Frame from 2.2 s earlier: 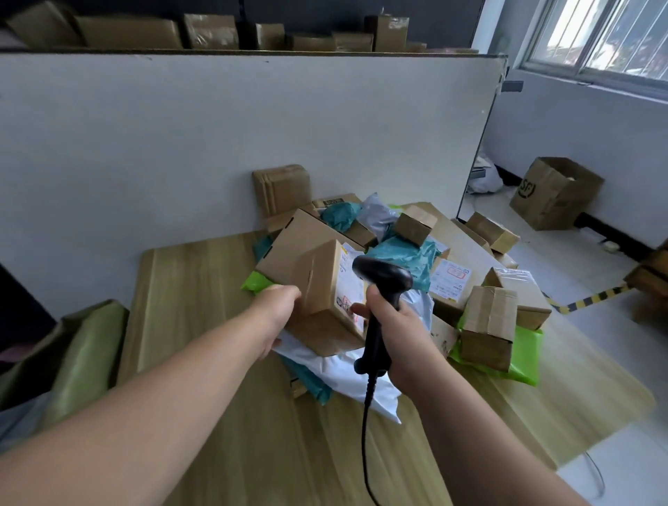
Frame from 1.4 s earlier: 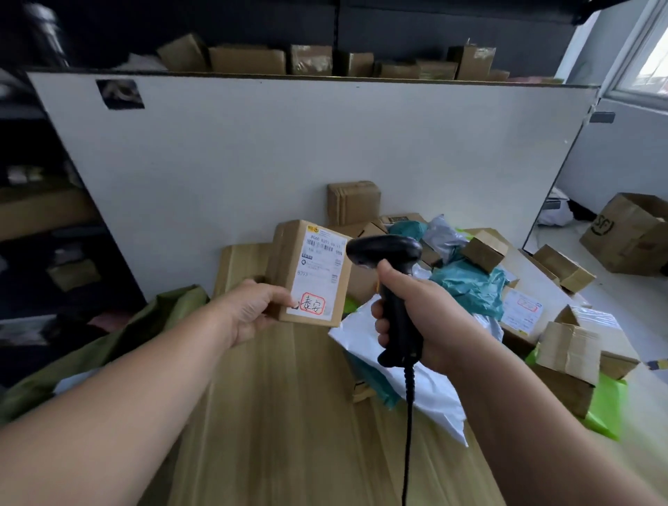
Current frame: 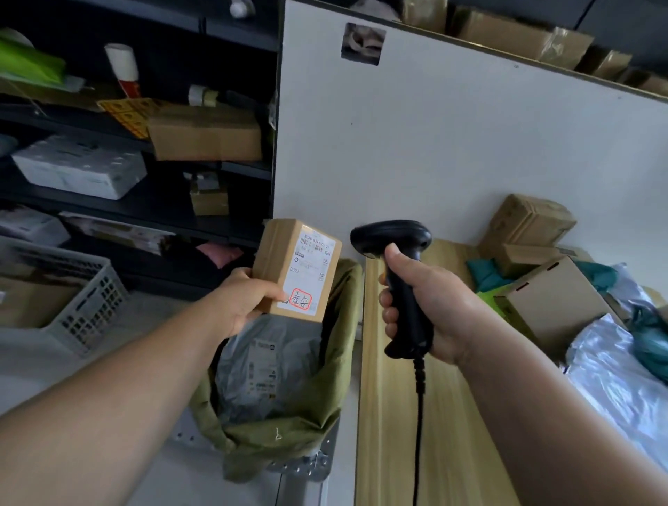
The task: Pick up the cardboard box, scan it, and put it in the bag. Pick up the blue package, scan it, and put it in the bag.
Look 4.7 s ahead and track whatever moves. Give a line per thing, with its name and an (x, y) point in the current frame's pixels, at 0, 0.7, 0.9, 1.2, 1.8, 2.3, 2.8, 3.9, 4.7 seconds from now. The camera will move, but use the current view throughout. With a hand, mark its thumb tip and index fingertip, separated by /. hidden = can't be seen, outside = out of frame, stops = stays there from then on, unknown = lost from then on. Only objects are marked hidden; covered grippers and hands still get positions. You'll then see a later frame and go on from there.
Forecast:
black barcode scanner: (401, 278) (409, 336) (460, 347) (589, 398) outside outside outside outside outside
cardboard box with red-stamped label: (297, 269) (291, 370) (300, 380) hidden hidden hidden hidden hidden hidden
long teal-blue plastic package: (651, 342) (651, 342) (651, 342) (651, 342) (651, 342) (666, 368) outside (609, 401) (607, 385)
left hand: (286, 301)/(270, 278) (289, 337)/(263, 327) (352, 318)/(329, 285) (482, 349)/(463, 298) outside outside outside (621, 391)/(605, 372) (643, 336)/(637, 318)
right hand: (381, 246)/(381, 278) (391, 311)/(392, 335) (440, 319)/(440, 343) (558, 371)/(568, 395) outside outside outside outside outside

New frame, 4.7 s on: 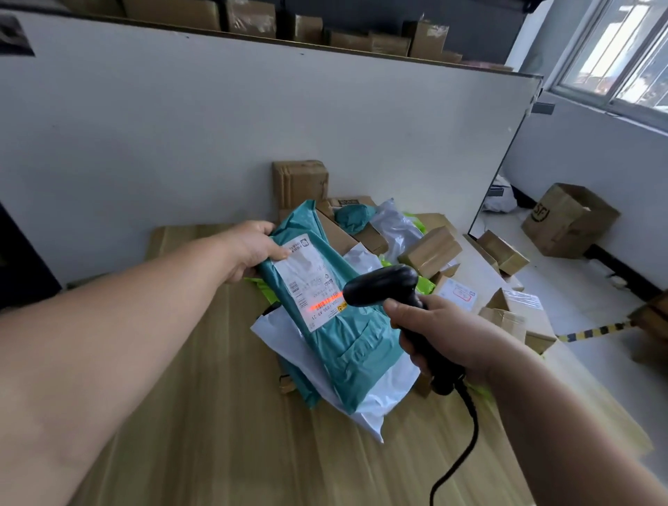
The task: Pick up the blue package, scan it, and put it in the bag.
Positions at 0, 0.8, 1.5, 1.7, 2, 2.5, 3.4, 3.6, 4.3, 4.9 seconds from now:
black barcode scanner: (409, 318) (422, 314) (428, 314) (429, 312) (427, 311) (414, 315) (412, 317) (410, 290) (244, 239) (55, 260)
long teal-blue plastic package: (330, 308) (329, 306) (331, 307) (331, 307) (331, 306) (336, 308) (344, 307) (327, 276) (169, 234) outside
left hand: (291, 256)/(293, 241) (290, 254)/(291, 239) (293, 253)/(292, 237) (292, 254)/(292, 238) (292, 253)/(291, 236) (298, 248)/(275, 225) (332, 306)/(320, 297) (317, 277)/(305, 266) (165, 254)/(151, 231) outside
right hand: (377, 302)/(394, 325) (395, 303)/(408, 323) (400, 306)/(410, 324) (401, 302)/(412, 324) (401, 302)/(411, 322) (383, 299)/(398, 323) (397, 295)/(391, 313) (391, 263)/(388, 291) (201, 201)/(227, 249) (3, 226)/(39, 272)

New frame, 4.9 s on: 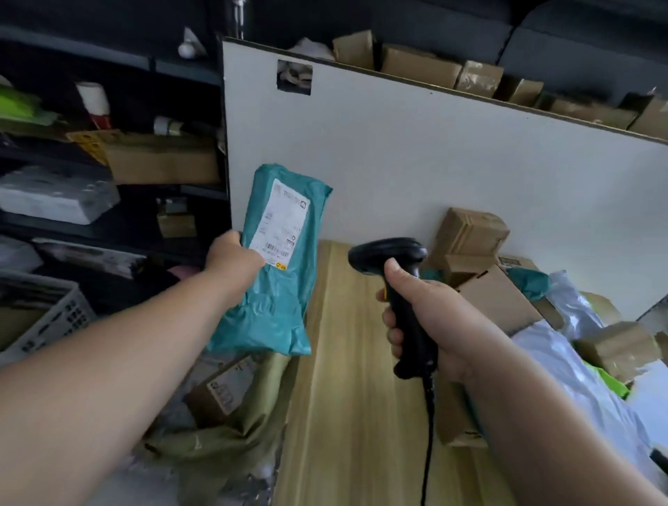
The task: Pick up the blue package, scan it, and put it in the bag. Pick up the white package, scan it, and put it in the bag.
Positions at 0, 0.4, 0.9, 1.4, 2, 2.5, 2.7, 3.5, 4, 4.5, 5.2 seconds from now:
black barcode scanner: (402, 295) (340, 320) (389, 354) (595, 436) outside outside outside outside outside outside outside
long teal-blue plastic package: (273, 261) (229, 325) (238, 362) stops
white plastic package: (579, 391) (579, 391) (579, 391) (579, 391) (557, 415) (631, 344) outside (525, 402) (524, 394) (540, 378) (480, 331)
left hand: (258, 259)/(259, 244) (217, 314)/(221, 305) (283, 323)/(270, 296) (506, 372)/(476, 331) (531, 383)/(500, 362) (607, 312)/(617, 307) (653, 294)/(648, 288) (515, 356)/(468, 321) (512, 342)/(481, 323) (534, 332)/(518, 313) (471, 295)/(464, 279)
right hand: (380, 260)/(375, 297) (324, 293)/(324, 324) (372, 324)/(371, 355) (574, 399)/(559, 425) (654, 430)/(642, 455) outside outside outside/(667, 444) outside/(662, 424) outside outside/(647, 385)

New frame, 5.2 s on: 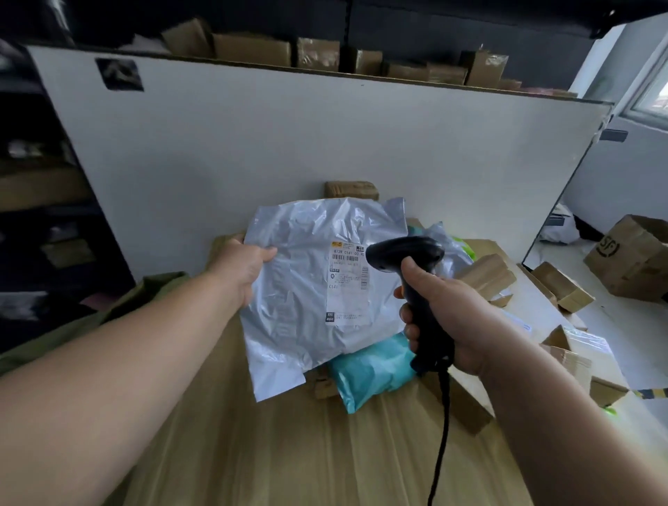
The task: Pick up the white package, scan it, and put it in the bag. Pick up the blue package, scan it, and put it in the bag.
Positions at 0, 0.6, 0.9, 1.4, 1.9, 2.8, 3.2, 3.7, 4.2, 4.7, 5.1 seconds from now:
black barcode scanner: (420, 293) (128, 272) (94, 298) (122, 323) (209, 323) (451, 335) (447, 294) (427, 327) (409, 329) (288, 290) (167, 273)
white plastic package: (322, 287) (26, 269) (30, 330) (102, 371) (96, 346) stops
plump teal-blue plastic package: (376, 370) (376, 370) (376, 370) (376, 370) (376, 370) (387, 306) (373, 246) (346, 330) (340, 313) (223, 243) (137, 240)
left hand: (278, 251)/(274, 239) outside outside (46, 365)/outside (165, 330)/(149, 283) (360, 297)/(365, 287) (349, 273)/(355, 262) (335, 313)/(313, 288) (329, 312)/(324, 309) (209, 255)/(201, 248) (112, 257)/(99, 248)
right hand: (398, 258)/(398, 294) (94, 243)/(114, 282) (69, 275)/(81, 308) (100, 301)/(113, 331) (189, 300)/(197, 329) (433, 307)/(433, 334) (428, 265)/(424, 295) (408, 300)/(411, 329) (391, 303)/(390, 331) (264, 258)/(273, 294) (138, 239)/(157, 283)

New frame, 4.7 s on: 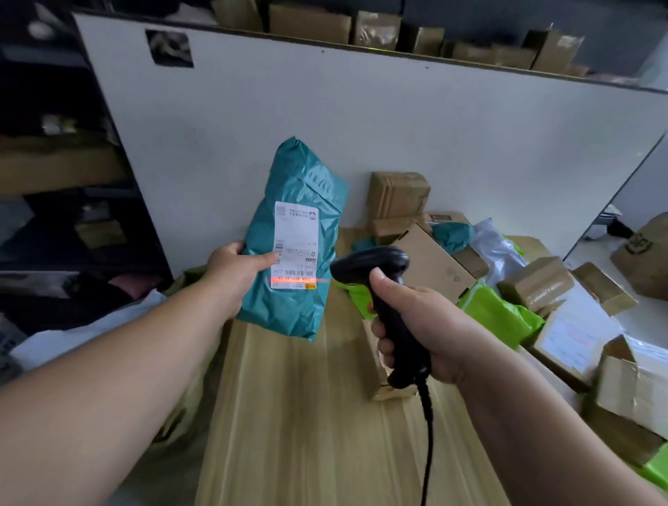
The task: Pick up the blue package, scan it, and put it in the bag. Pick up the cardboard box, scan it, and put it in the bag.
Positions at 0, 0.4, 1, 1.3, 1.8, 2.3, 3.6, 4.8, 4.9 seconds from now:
black barcode scanner: (388, 305) (269, 285) (176, 309) (205, 327) (361, 351) (456, 364) (399, 301) (178, 262) (164, 262)
plump teal-blue plastic package: (294, 242) (200, 236) (114, 321) (136, 349) (136, 359) stops
small taped printed cardboard box: (386, 365) (386, 365) (386, 365) (386, 365) (392, 360) (397, 355) (313, 296) (128, 284) (118, 284)
left hand: (280, 256)/(271, 247) (182, 254)/(170, 245) (99, 307)/(94, 310) (117, 338)/(98, 339) (300, 323)/(280, 286) (409, 347)/(364, 321) (307, 318)/(277, 284) (141, 308)/(119, 269) (132, 308)/(111, 270)
right hand: (365, 269)/(368, 307) (239, 247)/(253, 293) (144, 279)/(162, 316) (179, 300)/(193, 335) (341, 321)/(348, 352) (437, 346)/(438, 356) (378, 277)/(383, 303) (146, 237)/(166, 273) (130, 236)/(152, 272)

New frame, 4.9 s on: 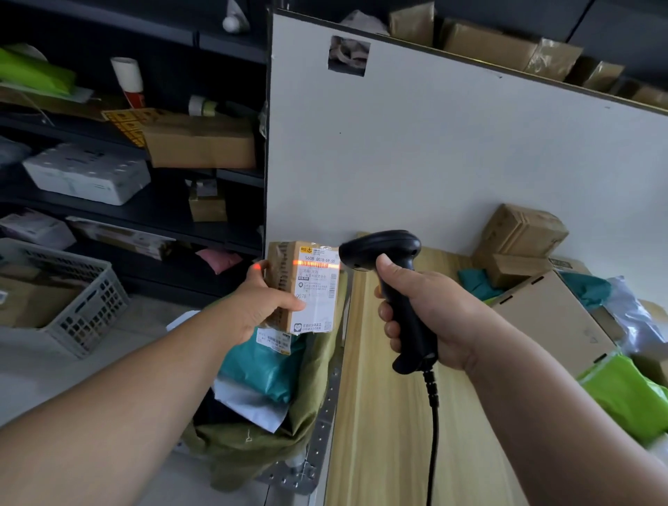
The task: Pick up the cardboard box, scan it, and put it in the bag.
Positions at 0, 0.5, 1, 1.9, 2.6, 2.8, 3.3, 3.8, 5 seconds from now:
black barcode scanner: (398, 289) (366, 283) (372, 315) (564, 406) outside outside outside outside outside
small taped printed cardboard box: (304, 287) (268, 280) (272, 336) (312, 348) hidden hidden hidden hidden hidden
small cardboard box with white label: outside outside outside outside outside (666, 490) outside outside (532, 380)
left hand: (301, 309)/(274, 265) (275, 302)/(252, 260) (278, 338)/(261, 318) (471, 357)/(449, 310) outside/(654, 421) outside/(627, 421) outside/(627, 452) outside/(618, 456) (512, 370)/(538, 339)
right hand: (371, 257)/(377, 294) (339, 249)/(347, 288) (348, 286)/(353, 319) (540, 371)/(538, 400) outside outside outside outside outside

